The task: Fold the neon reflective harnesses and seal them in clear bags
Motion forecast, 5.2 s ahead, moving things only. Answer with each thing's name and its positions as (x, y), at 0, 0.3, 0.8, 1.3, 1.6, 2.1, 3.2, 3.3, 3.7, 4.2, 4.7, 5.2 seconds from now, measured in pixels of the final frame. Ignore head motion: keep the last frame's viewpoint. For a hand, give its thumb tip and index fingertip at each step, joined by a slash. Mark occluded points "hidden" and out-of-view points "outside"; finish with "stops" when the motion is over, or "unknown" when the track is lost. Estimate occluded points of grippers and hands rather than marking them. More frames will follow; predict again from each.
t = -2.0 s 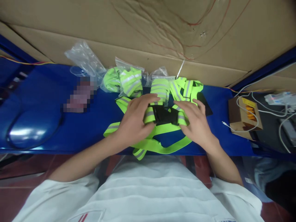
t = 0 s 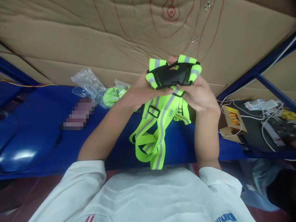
neon reflective harness with black buckle: (166, 99) (159, 109) (170, 101) (160, 111) (164, 109) (171, 101) (175, 94) (173, 95) (169, 93) (168, 97) (182, 83) (188, 77)
left hand: (177, 91)/(175, 71) (178, 95)/(178, 79) (181, 105)/(182, 90) (176, 108)/(176, 100) (177, 110)/(179, 103) (175, 116)/(177, 113) (175, 114)/(175, 110) (175, 112)/(173, 107) (175, 111)/(173, 107) (179, 113)/(178, 107) (181, 110)/(183, 87) (180, 109)/(179, 95)
right hand: (174, 81)/(169, 68) (176, 84)/(170, 73) (199, 54)/(194, 72) (167, 95)/(163, 94) (165, 96)/(170, 98) (179, 79)/(178, 71) (185, 67)/(180, 69) (180, 68)/(174, 76) (173, 73)/(173, 73) (167, 94)/(162, 83) (189, 67)/(187, 75) (191, 66)/(190, 64)

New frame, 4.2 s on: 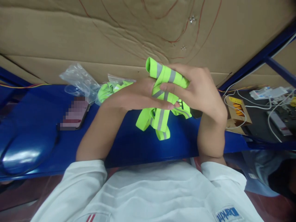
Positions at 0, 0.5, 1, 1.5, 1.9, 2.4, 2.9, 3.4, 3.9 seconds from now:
neon reflective harness with black buckle: (163, 89) (178, 72) (185, 65) (174, 72) (188, 64) (196, 69) (187, 56) (176, 74) (169, 78)
left hand: (175, 108)/(175, 101) (177, 105)/(181, 77) (178, 102)/(177, 87) (178, 95)/(178, 81) (192, 111)/(194, 101) (161, 110)/(163, 106) (182, 96)/(156, 19) (186, 108)/(185, 95) (181, 104)/(179, 86)
right hand: (160, 86)/(154, 74) (185, 50)/(184, 61) (187, 48)/(187, 46) (181, 51)/(174, 56) (205, 34)/(205, 34) (223, 39)/(218, 42) (193, 52)/(199, 20) (188, 47)/(179, 45) (159, 88)/(158, 58)

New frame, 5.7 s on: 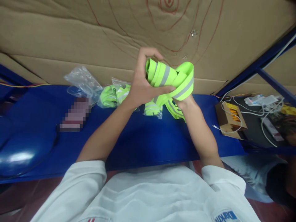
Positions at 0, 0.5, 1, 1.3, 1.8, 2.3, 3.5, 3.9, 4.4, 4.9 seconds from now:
neon reflective harness with black buckle: (169, 77) (157, 74) (169, 72) (200, 57) (189, 70) (218, 69) (194, 84) (188, 82) (168, 99) (201, 66)
clear zip bag: (84, 83) (84, 83) (84, 83) (84, 83) (95, 16) (149, 35) (165, 30) (158, 59) (142, 88) (162, 68)
left hand: (172, 96)/(162, 59) (171, 74)/(157, 55) unknown

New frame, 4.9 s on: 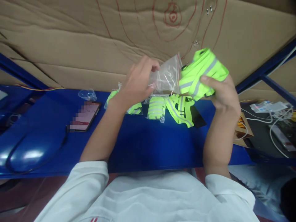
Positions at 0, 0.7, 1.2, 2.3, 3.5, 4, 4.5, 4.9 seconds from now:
neon reflective harness with black buckle: (203, 74) (174, 87) (170, 91) (163, 96) (170, 91) (170, 92) (164, 94) (160, 98)
clear zip bag: (166, 76) (151, 87) hidden (139, 86) (139, 89) (142, 93) (143, 94) (149, 99)
left hand: (155, 83)/(159, 72) (169, 103)/(165, 80) unknown
right hand: (200, 78)/(200, 68) (170, 92)/(172, 85) (166, 91)/(164, 81) (156, 105)/(158, 95) (166, 93)/(166, 83) (166, 91)/(166, 81) (157, 98)/(159, 81) (158, 93)/(150, 89)

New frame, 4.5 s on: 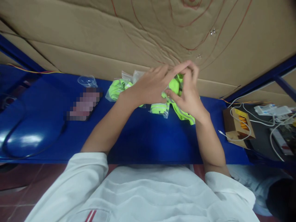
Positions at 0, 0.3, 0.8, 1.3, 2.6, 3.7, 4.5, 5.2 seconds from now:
neon reflective harness with black buckle: (173, 86) (168, 91) (169, 88) (166, 96) (163, 114) (163, 116) (160, 115) (158, 116)
clear zip bag: (150, 84) (158, 90) (159, 90) (161, 98) (164, 112) (164, 114) (162, 114) (159, 114)
left hand: (167, 94)/(188, 61) (162, 94)/(186, 53) (169, 95)/(183, 48) (172, 99)/(194, 56) (161, 101)/(156, 99) (161, 103)/(161, 103) (160, 103)/(158, 101) (168, 113)/(172, 101)
right hand: (165, 90)/(169, 71) (168, 85)/(159, 79) (167, 98)/(161, 74) (174, 93)/(164, 101) (180, 109)/(181, 110) (182, 109)/(179, 109) (179, 113)/(181, 106) (176, 109)/(180, 109)

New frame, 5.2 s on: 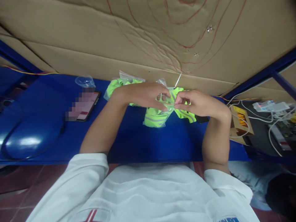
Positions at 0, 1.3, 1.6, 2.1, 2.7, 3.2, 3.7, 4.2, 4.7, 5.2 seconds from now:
neon reflective harness with black buckle: (156, 115) (157, 116) (160, 117) (160, 117) (160, 116) (160, 114) (156, 114) (139, 103) (142, 110) (142, 110)
clear zip bag: (157, 113) (158, 114) (161, 115) (161, 115) (160, 114) (160, 113) (158, 112) (138, 101) (142, 110) (142, 110)
neon reflective harness with black patch: (186, 108) (186, 108) (186, 108) (186, 108) (186, 108) (186, 108) (186, 108) (186, 108) (184, 102) (184, 103)
left hand: (166, 112)/(170, 100) (169, 104)/(168, 106) (163, 105)/(163, 106) (163, 104)/(163, 106) (162, 105)/(162, 107) (162, 100)/(162, 101) (150, 101)/(151, 102) (132, 85)/(125, 80) (163, 103)/(167, 101) (169, 99)/(177, 85)
right hand: (174, 107)/(178, 107) (172, 106)/(174, 107) (174, 109)/(177, 109) (172, 108)/(171, 108) (169, 109)/(170, 109) (171, 105)/(173, 106) (180, 109)/(181, 110) (193, 96)/(191, 95) (190, 98)/(189, 91) (178, 98)/(172, 96)

